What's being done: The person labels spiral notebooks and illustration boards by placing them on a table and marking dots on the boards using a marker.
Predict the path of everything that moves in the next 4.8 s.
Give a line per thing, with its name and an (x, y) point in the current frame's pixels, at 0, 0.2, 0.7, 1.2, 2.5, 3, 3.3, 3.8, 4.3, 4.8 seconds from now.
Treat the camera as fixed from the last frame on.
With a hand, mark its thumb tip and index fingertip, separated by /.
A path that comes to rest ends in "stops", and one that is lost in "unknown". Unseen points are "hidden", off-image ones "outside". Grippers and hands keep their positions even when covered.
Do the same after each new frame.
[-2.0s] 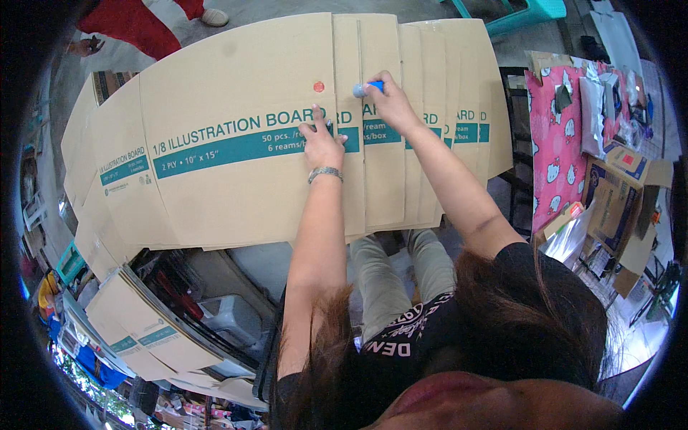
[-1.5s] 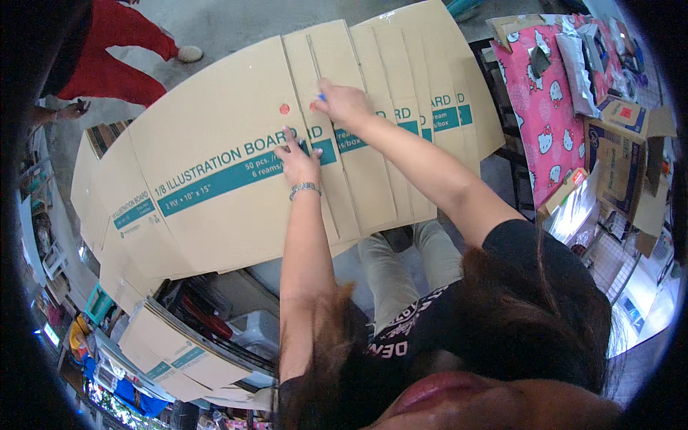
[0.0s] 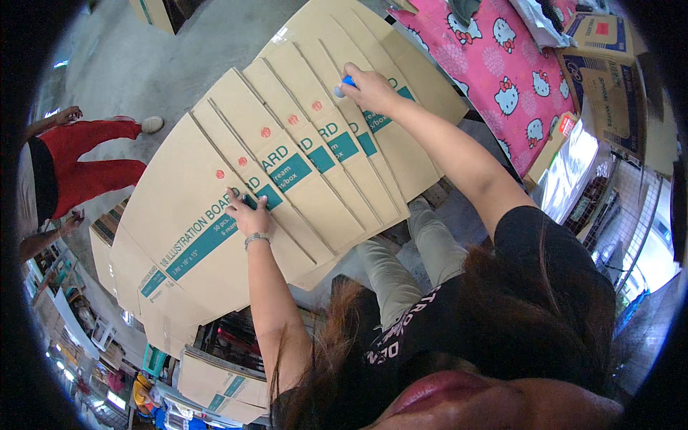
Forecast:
small blue ink stamp: (345, 85) (345, 101) (355, 68) (386, 50) (508, 74) stops
bunch of red and black pens: (248, 201) (248, 200) (246, 199) (249, 193) (238, 164) (242, 138) (237, 138) (225, 153) hidden hidden
left hand: (265, 200)/(226, 189) (263, 199)/(225, 187) (262, 199)/(224, 187) (263, 197)/(225, 185) (255, 180)/(228, 175) (257, 182)/(230, 179) (256, 178)/(228, 175) stops
right hand: (338, 89)/(345, 81) (343, 102)/(348, 92) (352, 71)/(358, 60) (376, 55)/(383, 48) (247, 170)/(228, 168) (227, 144)/(223, 139) (222, 153)/(222, 150) stops

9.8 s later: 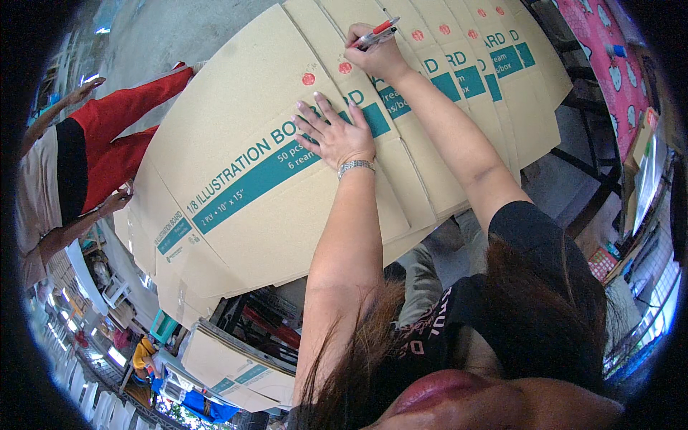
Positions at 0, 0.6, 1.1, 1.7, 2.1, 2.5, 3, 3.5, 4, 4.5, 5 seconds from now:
bunch of red and black pens: (373, 34) (377, 34) (432, 14) (411, 21) (411, 20) (415, 19) (413, 20) (420, 20) (417, 21) (441, 14) (441, 17)
right hand: (347, 49)/(352, 46) (350, 46)/(356, 45) (394, 23)/(395, 23) (381, 29)/(385, 27) (382, 25)/(387, 24) (384, 25)/(388, 24) (385, 26)/(390, 25) (388, 24)/(393, 24) (391, 22)/(395, 21) (414, 21)/(416, 21) (411, 23)/(413, 24)

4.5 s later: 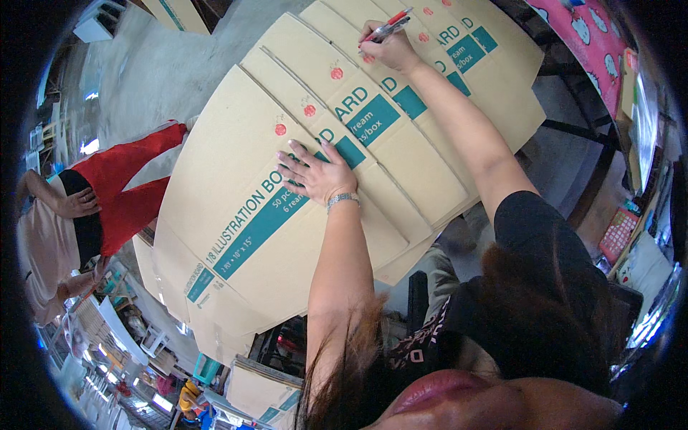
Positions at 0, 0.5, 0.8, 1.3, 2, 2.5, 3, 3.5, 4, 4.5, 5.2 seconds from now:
bunch of red and black pens: (386, 27) (387, 31) (388, 29) (387, 29) (390, 30) (397, 29) (394, 29) (416, 11) (417, 15) stops
right hand: (363, 43)/(365, 42) (360, 47)/(363, 46) (361, 43)/(364, 42) (361, 42)/(365, 40) (363, 43)/(367, 41) (368, 41)/(371, 40) (368, 38)/(373, 39) (391, 20)/(392, 20) (390, 27)/(393, 27) (393, 23)/(396, 22) (394, 25)/(398, 25)

